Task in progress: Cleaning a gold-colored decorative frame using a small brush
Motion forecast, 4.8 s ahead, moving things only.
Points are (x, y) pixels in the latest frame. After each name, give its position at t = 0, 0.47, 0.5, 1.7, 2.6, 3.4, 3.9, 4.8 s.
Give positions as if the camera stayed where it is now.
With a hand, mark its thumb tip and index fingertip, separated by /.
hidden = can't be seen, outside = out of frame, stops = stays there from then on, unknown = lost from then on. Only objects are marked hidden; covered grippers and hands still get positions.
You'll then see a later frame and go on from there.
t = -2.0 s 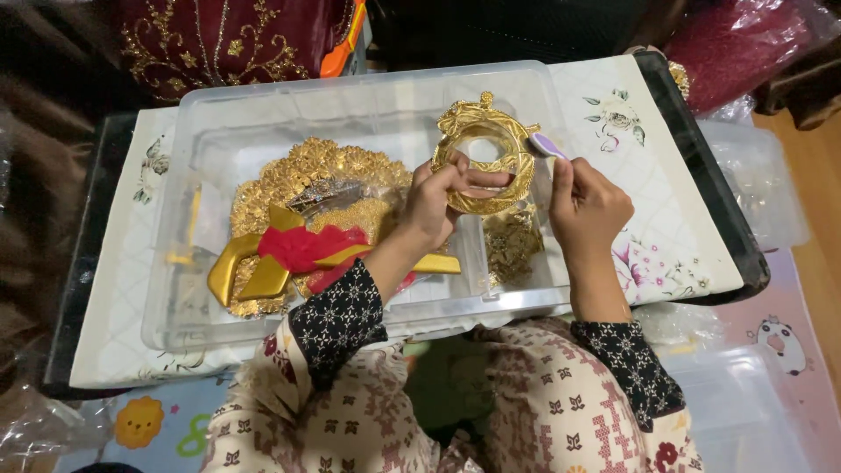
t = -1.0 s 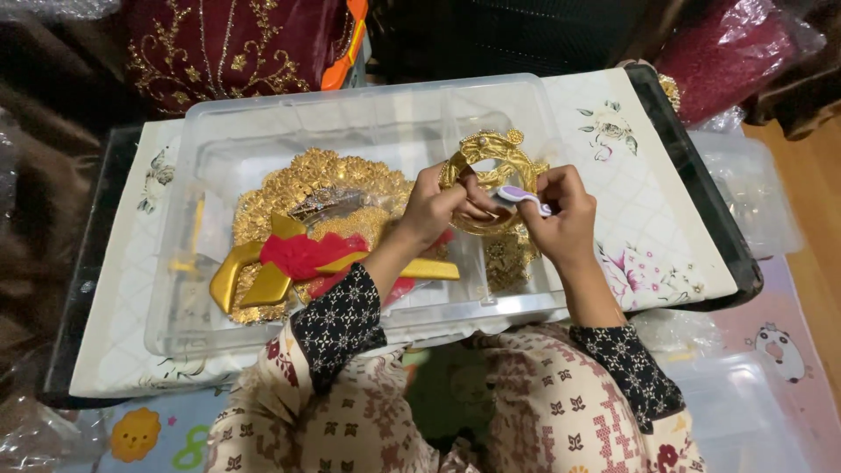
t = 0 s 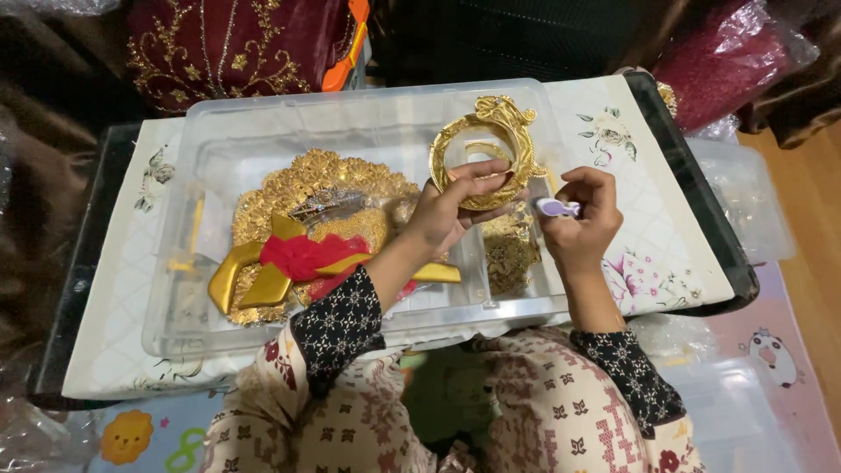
ornate gold ring-shaped frame: (482, 156) (479, 158) (479, 158) (484, 178) (497, 179) (469, 160) (479, 164) (481, 169)
purple and white toothbrush: (559, 208) (527, 191) (531, 188) (559, 174) (551, 196) (543, 189) (545, 183) (557, 177)
left hand: (483, 182)/(503, 166) (475, 184)/(497, 165) (475, 185)/(498, 167) (471, 196)/(493, 190) (509, 217)/(506, 169) (471, 198)/(477, 151) (483, 211)/(487, 171) (485, 205)/(491, 167)
right hand: (542, 192)/(569, 179) (530, 191)/(541, 201) (534, 186)/(544, 201) (570, 176)/(559, 199) (549, 180)/(544, 199) (540, 188)/(557, 191) (559, 173)/(561, 194) (579, 176)/(557, 194)

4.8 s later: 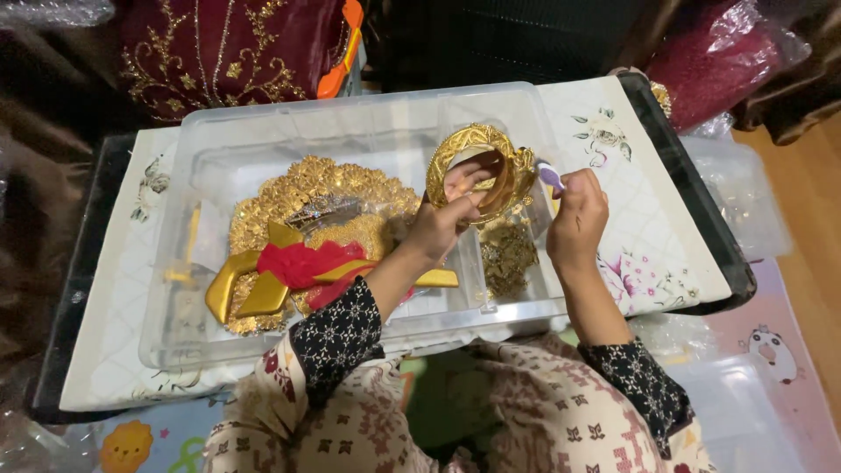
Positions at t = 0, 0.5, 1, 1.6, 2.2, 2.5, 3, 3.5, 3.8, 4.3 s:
ornate gold ring-shaped frame: (477, 172) (467, 166) (474, 169) (476, 169) (468, 168) (470, 170) (470, 173) (470, 174) (493, 189) (505, 226)
purple and white toothbrush: (553, 180) (522, 196) (546, 180) (559, 174) (514, 203) (551, 178) (541, 196) (525, 216) (564, 180) (565, 185)
left hand: (481, 209)/(486, 170) (468, 204)/(473, 169) (467, 211)/(475, 173) (465, 203)/(471, 178) (466, 206)/(476, 166) (464, 210)/(477, 168) (459, 210)/(477, 170) (462, 192)/(484, 166) (470, 179)/(468, 157) (488, 195)/(499, 171)
right hand: (575, 178)/(553, 197) (528, 185)/(535, 210) (566, 175)/(551, 197) (579, 173)/(560, 197) (525, 192)/(537, 222) (573, 177)/(559, 205) (559, 183)/(555, 220) (537, 198)/(542, 223) (589, 176)/(563, 211) (590, 177)/(556, 210)

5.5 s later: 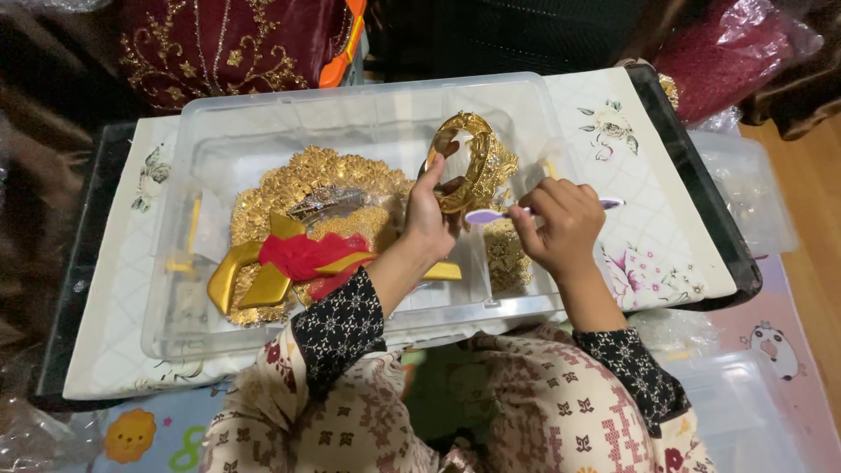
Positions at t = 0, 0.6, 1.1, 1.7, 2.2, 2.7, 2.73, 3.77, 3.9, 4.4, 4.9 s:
ornate gold ring-shaped frame: (464, 163) (466, 159) (481, 164) (496, 166) (510, 152) (476, 134) (477, 133) (466, 142) (460, 142) (462, 142) (459, 150)
purple and white toothbrush: (515, 213) (512, 217) (513, 204) (520, 219) (590, 185) (591, 188) (573, 184) (533, 161) (500, 186) (524, 166) (488, 188)
left hand: (441, 152)/(450, 151) (435, 153)/(454, 153) (428, 149)/(456, 137) (499, 185)/(495, 170) (470, 161)/(486, 149) (463, 146)/(469, 129) (464, 148)/(470, 131) (461, 166)/(454, 169) (452, 164)/(448, 163) (454, 161)/(450, 164) (449, 157)/(463, 160)
right hand: (508, 208)/(526, 212) (503, 207)/(525, 214) (519, 193)/(539, 215) (506, 211)/(507, 195) (575, 173)/(560, 152) (615, 200)/(560, 203) (598, 193)/(556, 206) (528, 180)/(520, 191) (503, 200)/(502, 202) (522, 186)/(520, 196) (497, 203)/(495, 199)

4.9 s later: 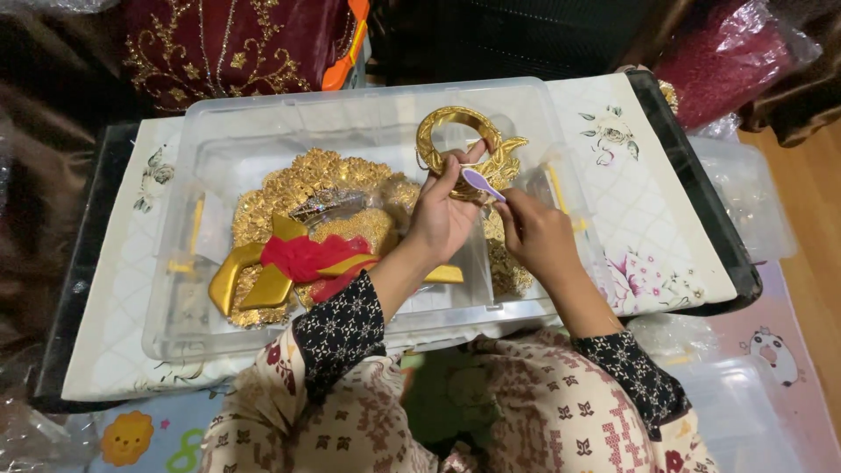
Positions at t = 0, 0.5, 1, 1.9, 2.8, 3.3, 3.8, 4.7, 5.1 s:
ornate gold ring-shaped frame: (464, 152) (475, 148) (479, 181) (467, 185) (487, 216) (489, 223) (495, 225) (503, 195) (498, 183)
purple and white toothbrush: (491, 191) (536, 160) (521, 196) (523, 195) (525, 203) (532, 210) (526, 224) (528, 225) (541, 207)
left hand: (453, 159)/(468, 162) (487, 172)/(485, 165) (483, 172)/(502, 169) (454, 161)/(490, 175) (483, 180)/(504, 207) (482, 192)/(498, 224) (482, 185)/(491, 213) (476, 206)/(513, 194) (496, 175)/(501, 209)
right hand: (500, 205)/(499, 201) (537, 181)/(530, 190) (509, 204)/(507, 217) (538, 196)/(519, 210) (556, 183)/(552, 225) (566, 192)/(549, 220) (558, 196)/(536, 225) (541, 179)/(539, 153) (577, 186)/(548, 209)

